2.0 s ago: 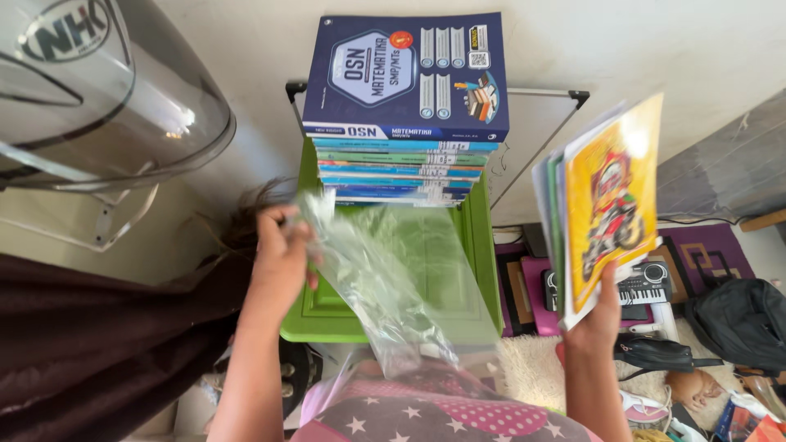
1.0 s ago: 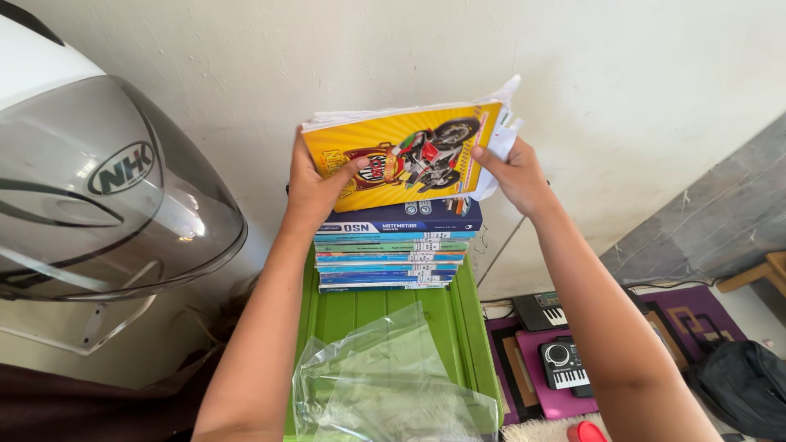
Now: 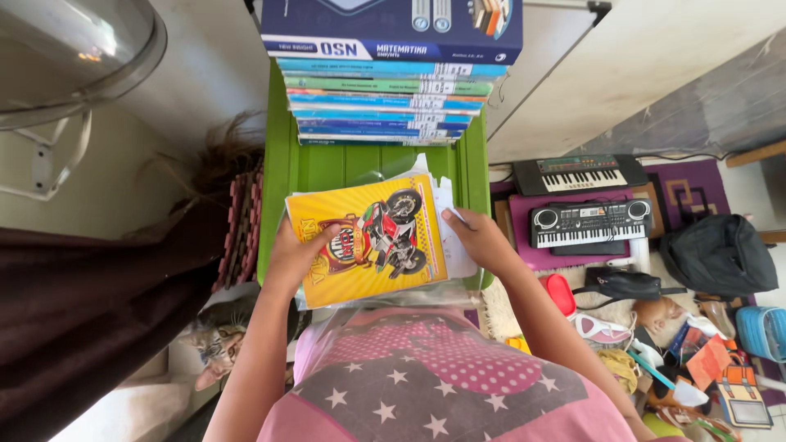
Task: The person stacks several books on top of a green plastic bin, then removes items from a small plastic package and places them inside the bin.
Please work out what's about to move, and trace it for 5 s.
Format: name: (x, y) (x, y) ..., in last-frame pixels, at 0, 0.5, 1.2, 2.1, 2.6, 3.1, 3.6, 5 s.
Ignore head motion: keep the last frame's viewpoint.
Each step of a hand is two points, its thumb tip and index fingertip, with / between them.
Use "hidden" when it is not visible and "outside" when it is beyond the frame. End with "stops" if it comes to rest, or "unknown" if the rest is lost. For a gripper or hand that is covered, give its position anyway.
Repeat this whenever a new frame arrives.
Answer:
bundle of notebooks and papers with yellow motorcycle cover: (366, 242) (367, 234) (372, 230) (364, 248) (367, 208) (360, 220) stops
white DBS envelope: (454, 236) (505, 212) (505, 190) (472, 243) (551, 233) (476, 252) (554, 332) (379, 315)
left hand: (336, 230)/(319, 213) (338, 221)/(325, 206) (345, 220)/(295, 185) (321, 234)/(286, 190) (307, 189)/(293, 173) (403, 260)/(404, 239) (444, 364)/(439, 325) (365, 356)/(359, 343)
right hand: (446, 217)/(445, 219) (563, 183)/(561, 177) (600, 230)/(592, 210) (522, 237)/(541, 196) (609, 252)/(615, 242) (589, 232)/(562, 219) (537, 348)/(536, 334) (387, 325)/(368, 304)

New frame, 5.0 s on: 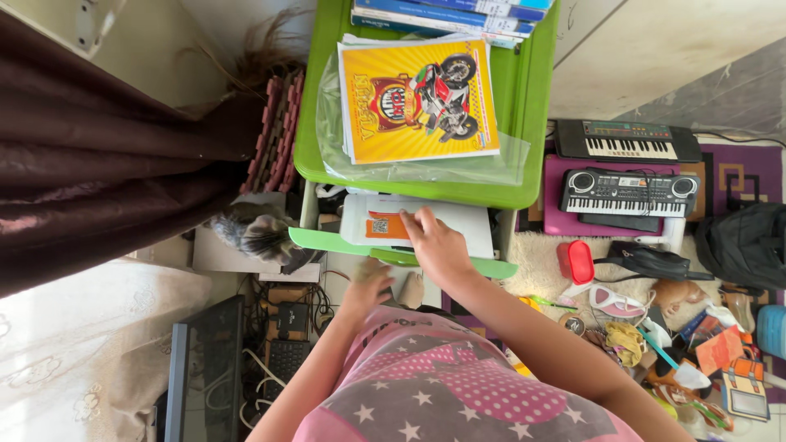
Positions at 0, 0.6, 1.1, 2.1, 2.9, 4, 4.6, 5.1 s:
bundle of notebooks and papers with yellow motorcycle cover: (418, 102) (418, 102) (418, 102) (418, 102) (482, 101) hidden hidden (561, 43)
clear plastic bag: (424, 169) (424, 169) (424, 169) (424, 169) (528, 165) (704, 301) (779, 341) (699, 315)
green-fronted plastic drawer: (403, 252) (403, 252) (413, 226) hidden hidden hidden hidden hidden
left hand: (384, 273)/(379, 263) (374, 231)/(362, 208) (372, 270)/(351, 204) (343, 217)/(329, 139) (434, 167)/(469, 118) (645, 274)/(647, 271) (659, 224)/(662, 220) (663, 129)/(675, 106)
right hand: (418, 237)/(402, 212) (394, 246)/(408, 200) (434, 271)/(453, 233) (442, 240)/(469, 191) (594, 206)/(579, 191) (697, 335)/(701, 329) (656, 341)/(650, 348) (705, 276)/(713, 269)

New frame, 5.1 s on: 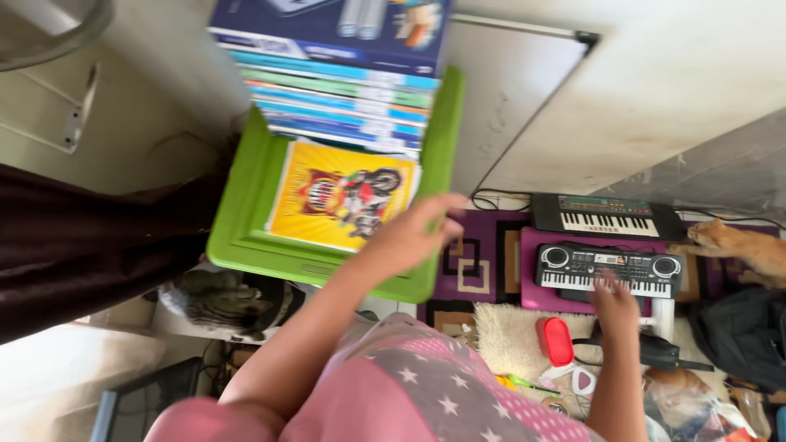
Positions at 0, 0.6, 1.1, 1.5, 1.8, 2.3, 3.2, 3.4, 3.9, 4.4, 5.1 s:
bundle of notebooks and papers with yellow motorcycle cover: (344, 196) (302, 274) (333, 280) (311, 278) (329, 277) (339, 275) (322, 272) (319, 277) (314, 283) (325, 304) (272, 343)
left hand: (451, 234)/(456, 207) (289, 317)/(238, 270) (277, 309)/(241, 276) (284, 315)/(256, 287) (292, 308)/(272, 291) (274, 299)/(263, 297) (289, 295)/(247, 269) (278, 290)/(224, 273) (282, 297)/(230, 274) (270, 319)/(262, 300) (265, 355)/(222, 308)
right hand: (587, 285)/(593, 274) (358, 279)/(387, 243) (425, 269)/(434, 253) (367, 272)/(400, 239) (391, 273)/(413, 254) (411, 272)/(423, 253) (388, 282)/(400, 258) (390, 285)/(405, 265) (368, 303)/(393, 263) (376, 292)/(381, 254) (347, 325)/(364, 281)

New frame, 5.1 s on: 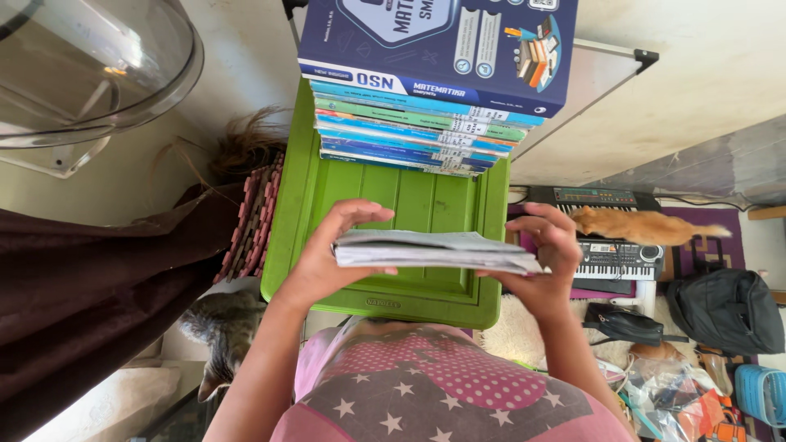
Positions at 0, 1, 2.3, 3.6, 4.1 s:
bundle of notebooks and papers with yellow motorcycle cover: (436, 252) (440, 224) (434, 203) outside outside
left hand: (389, 272)/(376, 211) (415, 244)/(423, 221) (373, 212)/(361, 193) (416, 61)/outside (411, 73)/outside
right hand: (475, 271)/(541, 225) (474, 255)/(489, 227) (476, 223)/(477, 210) (489, 81)/(514, 11) (510, 51)/outside

